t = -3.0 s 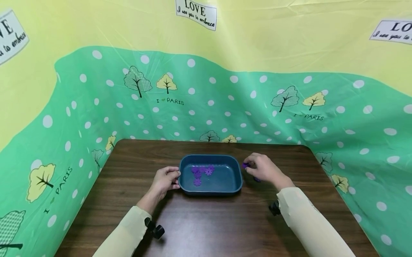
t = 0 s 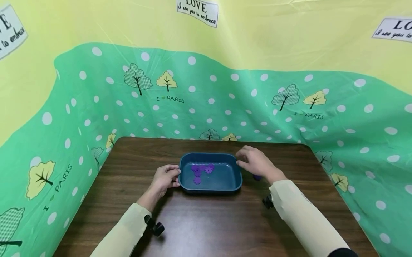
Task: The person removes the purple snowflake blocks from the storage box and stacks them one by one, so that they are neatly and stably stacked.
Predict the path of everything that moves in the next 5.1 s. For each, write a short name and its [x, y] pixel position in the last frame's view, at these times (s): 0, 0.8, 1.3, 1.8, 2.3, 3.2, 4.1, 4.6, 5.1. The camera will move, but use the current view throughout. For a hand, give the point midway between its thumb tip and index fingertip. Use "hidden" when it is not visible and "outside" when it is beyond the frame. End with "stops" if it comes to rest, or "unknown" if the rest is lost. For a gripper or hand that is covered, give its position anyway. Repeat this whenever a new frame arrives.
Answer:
purple snowflake block: [209, 169] [209, 169] [209, 169] [208, 170] [208, 171] [214, 168] [231, 163] [243, 165] [256, 170]
right hand: [243, 161] [220, 165] [213, 170] [213, 172] [213, 172] [219, 170] [236, 165] [248, 166] [262, 172]

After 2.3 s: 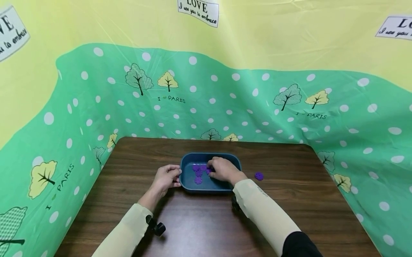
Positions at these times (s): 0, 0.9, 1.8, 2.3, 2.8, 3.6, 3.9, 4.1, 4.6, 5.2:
purple snowflake block: [209, 171] [215, 168] [232, 163] [244, 165] [258, 171] [259, 175] stops
right hand: [214, 172] [220, 170] [237, 165] [249, 166] [263, 172] [265, 177] [265, 177] [266, 177] [265, 174] [251, 163]

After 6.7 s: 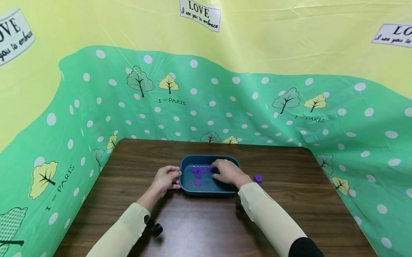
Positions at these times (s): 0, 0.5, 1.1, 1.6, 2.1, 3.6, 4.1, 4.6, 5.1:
purple snowflake block: [211, 170] [212, 171] [213, 173] [213, 172] [220, 169] [257, 174] [258, 178] stops
right hand: [217, 173] [217, 175] [217, 175] [217, 173] [225, 171] [263, 175] stops

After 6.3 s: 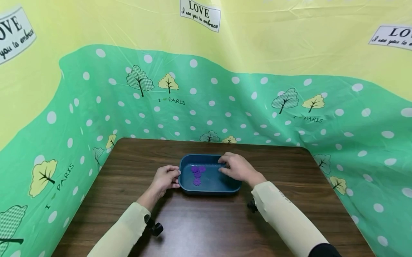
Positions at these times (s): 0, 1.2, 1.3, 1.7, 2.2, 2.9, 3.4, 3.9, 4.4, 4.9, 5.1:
purple snowflake block: [197, 181] [197, 181] [197, 181] [197, 181] [197, 182] [198, 182] [199, 182] [203, 180] [214, 174] [230, 169] [237, 169]
right hand: [225, 167] [201, 182] [201, 183] [200, 183] [201, 183] [202, 183] [203, 185] [207, 182] [218, 175] [235, 171] [242, 171]

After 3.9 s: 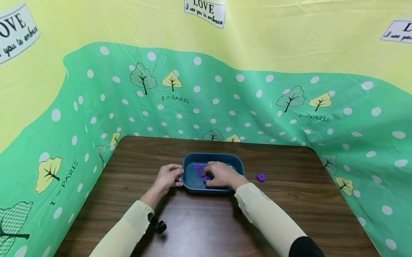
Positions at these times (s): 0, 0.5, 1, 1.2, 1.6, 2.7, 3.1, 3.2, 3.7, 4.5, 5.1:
purple snowflake block: [207, 179] [218, 173] [234, 168] [240, 168] [251, 169] [261, 176] stops
right hand: [210, 180] [221, 174] [239, 170] [246, 170] [257, 171] [268, 178] [268, 178] [268, 178] [264, 173] [241, 161] [219, 167]

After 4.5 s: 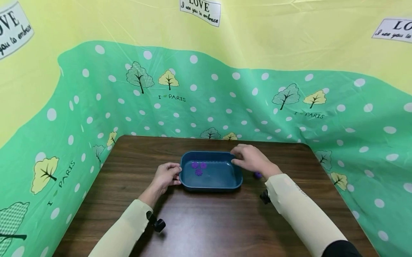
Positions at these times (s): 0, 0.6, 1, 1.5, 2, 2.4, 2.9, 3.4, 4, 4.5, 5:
purple snowflake block: [199, 171] [199, 171] [199, 171] [199, 171] [198, 173] [198, 173] [198, 174] [205, 169] [223, 161] [239, 161] [253, 167]
right hand: [238, 159] [216, 165] [207, 171] [202, 174] [202, 175] [201, 175] [202, 175] [207, 170] [228, 163] [245, 163] [259, 168]

